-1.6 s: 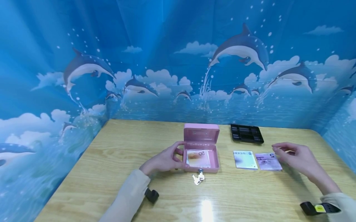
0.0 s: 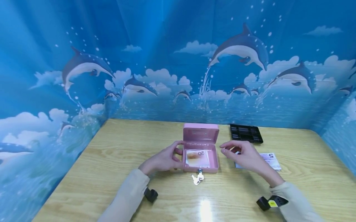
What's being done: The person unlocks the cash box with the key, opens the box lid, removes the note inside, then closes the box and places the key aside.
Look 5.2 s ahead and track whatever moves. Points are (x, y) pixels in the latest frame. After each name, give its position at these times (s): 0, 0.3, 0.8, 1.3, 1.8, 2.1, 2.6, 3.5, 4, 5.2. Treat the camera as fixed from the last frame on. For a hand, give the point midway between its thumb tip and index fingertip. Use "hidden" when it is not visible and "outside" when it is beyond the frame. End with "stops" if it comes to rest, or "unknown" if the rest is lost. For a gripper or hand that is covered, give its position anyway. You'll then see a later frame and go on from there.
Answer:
orange-pink 20 banknote: (198, 158) (198, 158) (198, 158) (198, 158) (197, 158) (198, 158) (197, 159) (201, 156) (204, 152) (222, 152)
right hand: (221, 150) (214, 151) (209, 153) (205, 154) (202, 155) (204, 156) (204, 156) (208, 149) (212, 145) (229, 143)

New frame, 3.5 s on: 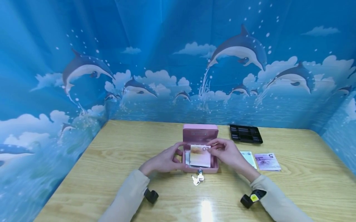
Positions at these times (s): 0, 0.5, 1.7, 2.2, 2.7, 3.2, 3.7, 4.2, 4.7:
orange-pink 20 banknote: (200, 156) (204, 153) (221, 152) (234, 153) (248, 153) (262, 154) (274, 156) (286, 155) (295, 160)
right hand: (208, 149) (211, 145) (228, 144) (240, 142) (255, 142) (268, 143) (279, 146) (295, 147) (301, 149)

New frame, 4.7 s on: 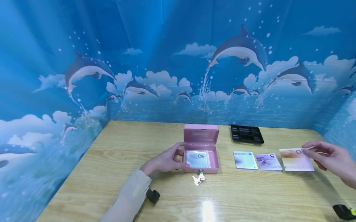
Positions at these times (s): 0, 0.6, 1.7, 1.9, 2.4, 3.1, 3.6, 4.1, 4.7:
right hand: (302, 149) (300, 152) (300, 152) (296, 152) (283, 154) (262, 154) (241, 154) (226, 155) (215, 155)

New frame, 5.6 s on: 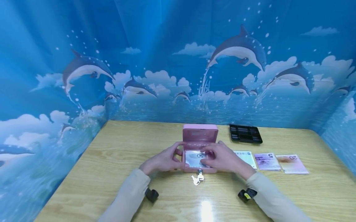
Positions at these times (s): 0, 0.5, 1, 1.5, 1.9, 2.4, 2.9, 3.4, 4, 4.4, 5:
green 50 banknote: (196, 159) (196, 159) (196, 159) (196, 159) (197, 159) (199, 158) (201, 155) (205, 154) (212, 153) (218, 149) (233, 147)
right hand: (200, 157) (200, 160) (201, 157) (203, 158) (202, 157) (204, 152) (206, 148) (210, 146) (217, 145) (224, 140) (241, 137)

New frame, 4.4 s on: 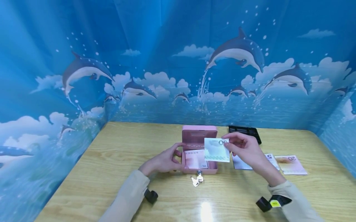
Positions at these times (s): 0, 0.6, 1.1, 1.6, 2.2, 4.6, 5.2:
green 50 banknote: (217, 150) (232, 147) (248, 147) (271, 149) (297, 153) (315, 166) (315, 166)
right hand: (223, 141) (239, 138) (255, 138) (276, 140) (303, 143) (322, 152) (300, 151)

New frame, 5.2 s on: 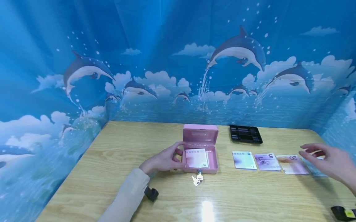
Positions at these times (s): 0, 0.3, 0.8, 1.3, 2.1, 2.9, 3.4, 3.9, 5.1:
right hand: (301, 150) (287, 150) (266, 149) (251, 150) (222, 153) (206, 154) (203, 153) (201, 153) (199, 150)

